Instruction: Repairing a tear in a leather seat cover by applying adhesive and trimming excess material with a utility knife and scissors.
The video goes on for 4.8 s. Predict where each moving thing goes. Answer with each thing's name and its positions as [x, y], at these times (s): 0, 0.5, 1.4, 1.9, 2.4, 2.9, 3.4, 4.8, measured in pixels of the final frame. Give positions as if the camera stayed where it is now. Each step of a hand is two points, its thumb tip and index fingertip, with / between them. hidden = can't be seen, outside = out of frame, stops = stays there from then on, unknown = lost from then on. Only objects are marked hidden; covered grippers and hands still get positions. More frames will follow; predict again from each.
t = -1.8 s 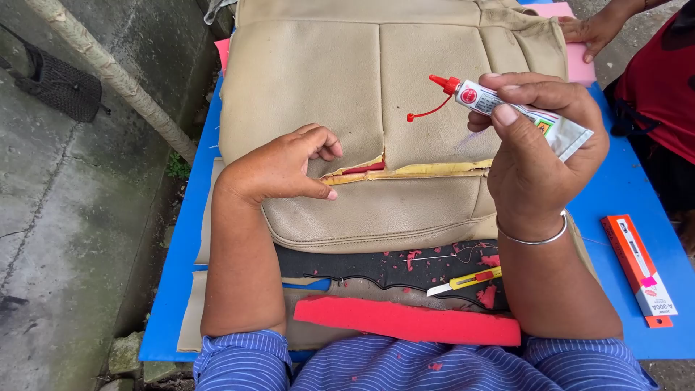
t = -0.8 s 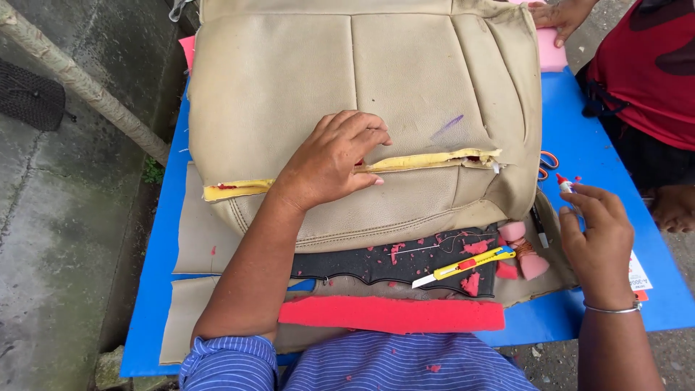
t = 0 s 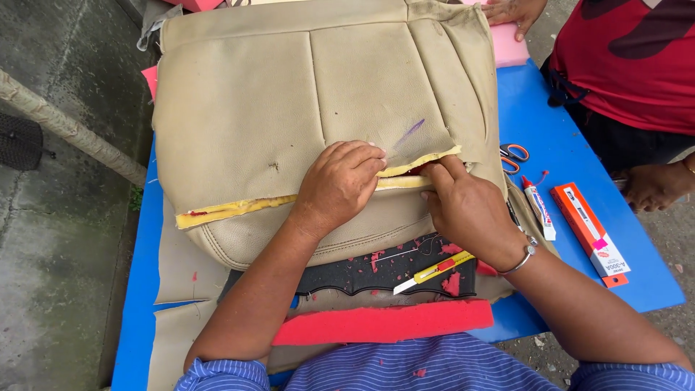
yellow utility knife: [440, 268] [440, 268] [440, 268] [440, 268] [440, 268] [440, 268] hidden [438, 173]
left hand: [377, 174]/[382, 166] [375, 176]/[383, 171] [394, 186]/[390, 186] [382, 196]/[373, 177] [376, 177]/[373, 177] [378, 183]/[382, 181] [380, 181]/[383, 171] [380, 167]/[379, 125]
right hand: [428, 192]/[426, 176] [430, 177]/[425, 169] [433, 167]/[420, 169] [434, 160]/[422, 158] [437, 160]/[425, 165] [425, 163]/[423, 171] [436, 181]/[423, 174] [443, 190]/[429, 171]

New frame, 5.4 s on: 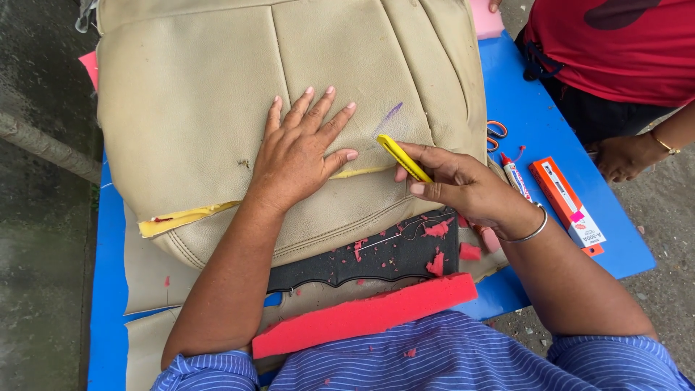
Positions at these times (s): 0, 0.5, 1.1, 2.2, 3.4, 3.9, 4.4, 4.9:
yellow utility knife: [405, 161] [457, 123] [387, 183] [411, 174] [413, 165] [371, 186] [373, 184] [387, 175]
left hand: [357, 153]/[353, 106] [353, 156]/[352, 111] [353, 164]/[351, 112] [348, 163]/[352, 113] [328, 159]/[348, 140] [326, 166]/[346, 111] stops
right hand: [416, 188]/[391, 141] [436, 118]/[420, 107] [362, 180]/[364, 176] [395, 166]/[390, 164] [394, 156]/[396, 158] [354, 178]/[353, 178] [357, 175]/[356, 176] [370, 166]/[368, 166]

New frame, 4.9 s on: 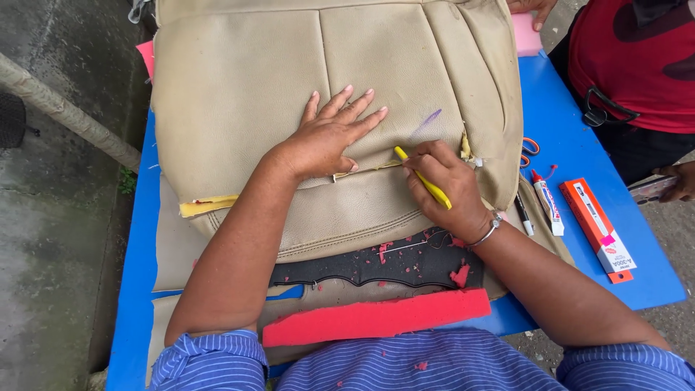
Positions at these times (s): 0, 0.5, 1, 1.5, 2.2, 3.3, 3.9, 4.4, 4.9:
yellow utility knife: [424, 178] [431, 182] [456, 181] [493, 181] [492, 170] [493, 178] [499, 188] [410, 180] [406, 188]
left hand: [354, 170]/[383, 114] [354, 171]/[383, 113] [354, 172]/[384, 113] [411, 202]/[410, 186] [392, 153]/[411, 158] [429, 146]/[445, 151] [426, 152]/[440, 157] [352, 151]/[374, 158] [352, 146]/[382, 153]
right hand: [405, 168]/[404, 168] [413, 172]/[412, 170] [442, 169]/[441, 167] [475, 168]/[467, 154] [472, 159]/[471, 154] [478, 164]/[474, 164] [484, 172]/[480, 173] [386, 174]/[387, 169] [386, 180]/[382, 180]

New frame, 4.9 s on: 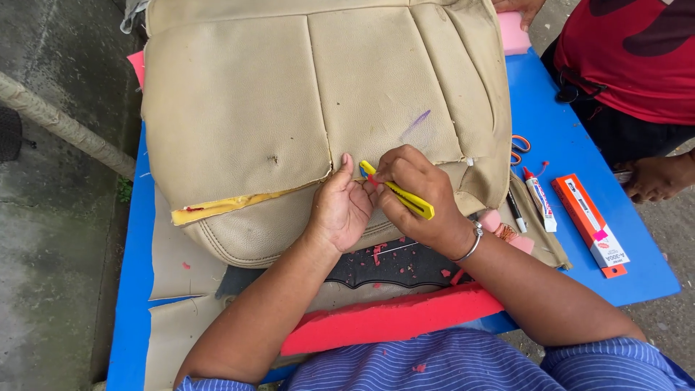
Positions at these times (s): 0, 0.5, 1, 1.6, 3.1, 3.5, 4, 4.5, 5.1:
yellow utility knife: [397, 190] [416, 188] [438, 189] [470, 174] [508, 175] [420, 168] [405, 176] [447, 175] [313, 185]
left hand: [345, 150]/[375, 156] [348, 151]/[378, 152] [385, 155]/[407, 161] [386, 158]/[406, 157] [415, 153]/[436, 159] [335, 146]/[374, 150] [342, 151]/[374, 156] [340, 155]/[368, 156] [248, 170]/[278, 177]
right hand: [377, 183]/[374, 183] [396, 179]/[392, 180] [419, 180]/[415, 177] [456, 164]/[453, 163] [490, 162]/[486, 163] [395, 164]/[391, 160] [387, 171]/[388, 170] [432, 167]/[430, 172] [290, 190]/[288, 179]

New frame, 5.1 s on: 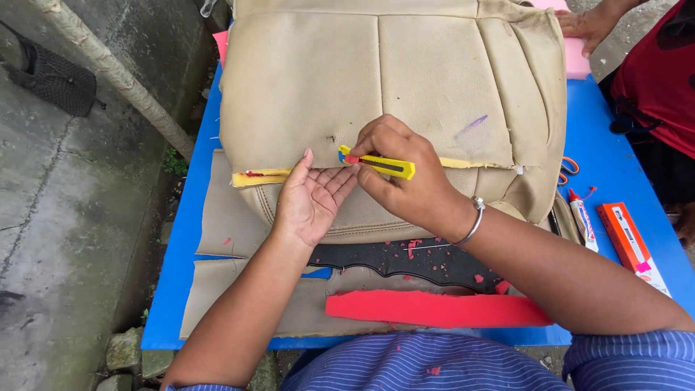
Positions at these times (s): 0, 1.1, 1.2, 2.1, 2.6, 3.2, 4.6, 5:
yellow utility knife: [377, 163] [443, 160] [440, 152] [411, 173] [412, 174] [435, 161] [323, 179] [347, 179]
left hand: [308, 148]/[333, 159] [328, 151]/[343, 167] [341, 148]/[358, 164] [361, 153]/[369, 157] [360, 154]/[369, 159] [291, 170]/[306, 172] [258, 170]/[262, 169] [257, 170]/[262, 168]
right hand: [355, 164]/[355, 154] [425, 160]/[422, 160] [419, 150]/[414, 148] [391, 169]/[389, 168] [392, 170]/[390, 171] [410, 166]/[405, 158] [314, 180]/[312, 176] [339, 181]/[335, 177]

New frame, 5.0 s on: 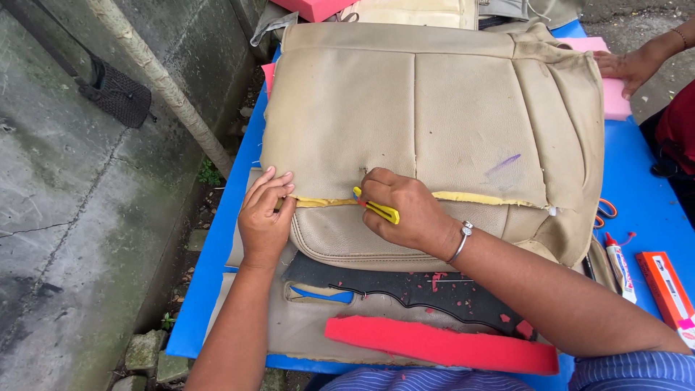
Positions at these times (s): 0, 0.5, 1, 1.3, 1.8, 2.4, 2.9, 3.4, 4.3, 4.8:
yellow utility knife: [377, 207] [512, 205] [512, 214] [531, 212] [551, 212] [610, 211] [599, 216] [577, 217] [623, 217] [676, 216]
left hand: [291, 191]/[296, 191] [409, 211]/[412, 176] [443, 219]/[455, 171] [438, 195]/[454, 176] [439, 194]/[455, 176] [483, 219]/[499, 172] [496, 197]/[510, 181] [501, 193]/[512, 180] [512, 195]/[528, 179] [569, 217]/[576, 226]
right hand: [368, 209]/[365, 204] [486, 200]/[488, 196] [486, 204]/[486, 202] [506, 201]/[507, 201] [525, 204]/[523, 199] [569, 199]/[574, 194] [565, 206]/[569, 201] [546, 207]/[548, 202] [592, 202]/[593, 196] [636, 204]/[640, 197]

